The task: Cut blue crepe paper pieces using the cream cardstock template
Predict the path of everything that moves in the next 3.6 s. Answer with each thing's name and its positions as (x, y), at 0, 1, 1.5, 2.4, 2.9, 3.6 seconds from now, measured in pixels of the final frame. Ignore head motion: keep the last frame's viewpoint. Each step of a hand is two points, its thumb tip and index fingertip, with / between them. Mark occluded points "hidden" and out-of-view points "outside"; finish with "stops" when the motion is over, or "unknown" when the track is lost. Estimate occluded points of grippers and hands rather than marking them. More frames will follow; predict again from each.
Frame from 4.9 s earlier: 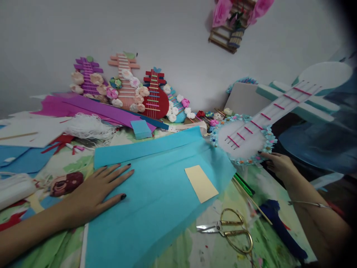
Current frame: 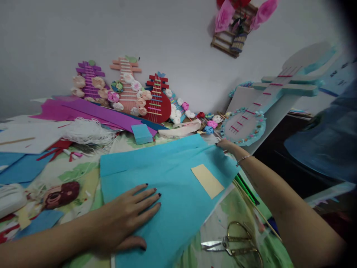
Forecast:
large blue crepe paper sheet: (166, 186) (168, 186) (169, 187) (172, 182) (172, 179) (181, 154)
cream cardstock template: (208, 181) (208, 178) (214, 182) (212, 178) (213, 181) (174, 198)
left hand: (147, 247)/(165, 208) (145, 151)/(143, 147) (156, 144)/(156, 140) (157, 159)/(160, 152) outside/(164, 236) (109, 206)/(100, 211)
right hand: (213, 147)/(215, 146) (207, 174)/(212, 167) (211, 184)/(218, 177) (212, 174)/(216, 173) (211, 172)/(214, 171) (191, 174)/(189, 170)

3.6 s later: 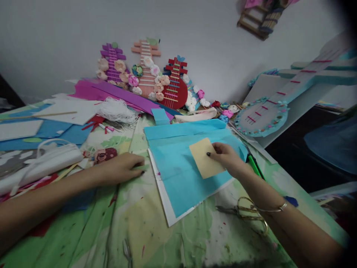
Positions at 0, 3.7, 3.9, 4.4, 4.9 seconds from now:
cream cardstock template: (207, 158) hidden (223, 146) (229, 153) (232, 159)
white scratched cutting board: (169, 208) (188, 185) (184, 190) (168, 194) (160, 197)
left hand: (142, 169)/(135, 172) (166, 188)/(181, 172) (161, 188)/(176, 170) (142, 190)/(161, 173) (175, 191)/(180, 172)

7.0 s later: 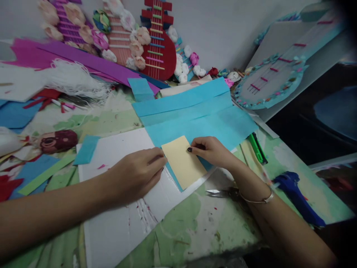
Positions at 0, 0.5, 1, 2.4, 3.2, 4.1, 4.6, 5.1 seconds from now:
cream cardstock template: (184, 162) (188, 153) (177, 141) (183, 151) (181, 161) (181, 152) (181, 158) (183, 164)
left hand: (162, 168)/(168, 165) (158, 159)/(174, 148) (163, 156)/(163, 161) (143, 129)/(145, 136) (164, 180)/(166, 178) (173, 222)/(187, 205) (171, 221)/(187, 206) (168, 187)/(178, 162)
right hand: (190, 149)/(194, 155) (193, 140)/(196, 144) (191, 141)/(193, 145) (188, 147)/(189, 143) (188, 157)/(190, 154) (190, 148)/(193, 147) (191, 152)/(193, 152) (192, 156)/(194, 157)

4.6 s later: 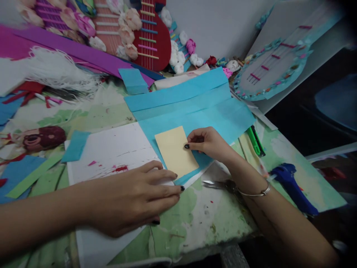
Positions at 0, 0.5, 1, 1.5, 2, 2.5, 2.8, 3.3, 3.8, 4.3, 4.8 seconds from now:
cream cardstock template: (176, 153) (178, 159) (179, 162) stops
left hand: (165, 216)/(181, 201) (163, 182)/(173, 157) (162, 186)/(172, 162) (159, 191)/(174, 163) (158, 193)/(175, 162) (157, 184)/(168, 174) (154, 186)/(166, 176) (155, 174)/(168, 166) (157, 162)/(162, 147) (156, 162)/(164, 156) (155, 162)/(165, 157)
right hand: (187, 146)/(189, 146) (188, 151)/(190, 151) (186, 151)/(190, 152) (187, 150)/(190, 151) (189, 147)/(188, 147) (189, 151)/(186, 146) (191, 151)/(186, 146) (188, 154)/(186, 146) stops

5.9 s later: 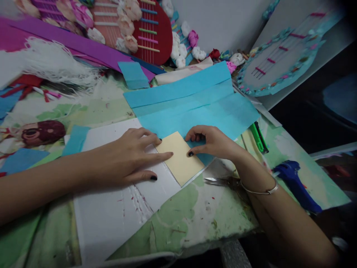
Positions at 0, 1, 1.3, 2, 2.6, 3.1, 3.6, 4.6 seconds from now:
green utility knife: (259, 138) (259, 138) (259, 138) (259, 138) (259, 138) (262, 139) (301, 126) (251, 99)
left hand: (154, 171)/(172, 155) (154, 171)/(173, 155) (155, 171)/(174, 155) (154, 172)/(171, 153) (158, 176)/(175, 155) (157, 175)/(175, 156) (158, 175)/(175, 155) (175, 188)/(182, 159)
right hand: (187, 155)/(188, 143) (195, 155)/(188, 143) (193, 156)/(182, 139) (189, 159)/(179, 140) (188, 161)/(177, 140) (251, 130)/(252, 126) (283, 111)/(282, 107) (255, 88)/(224, 99)

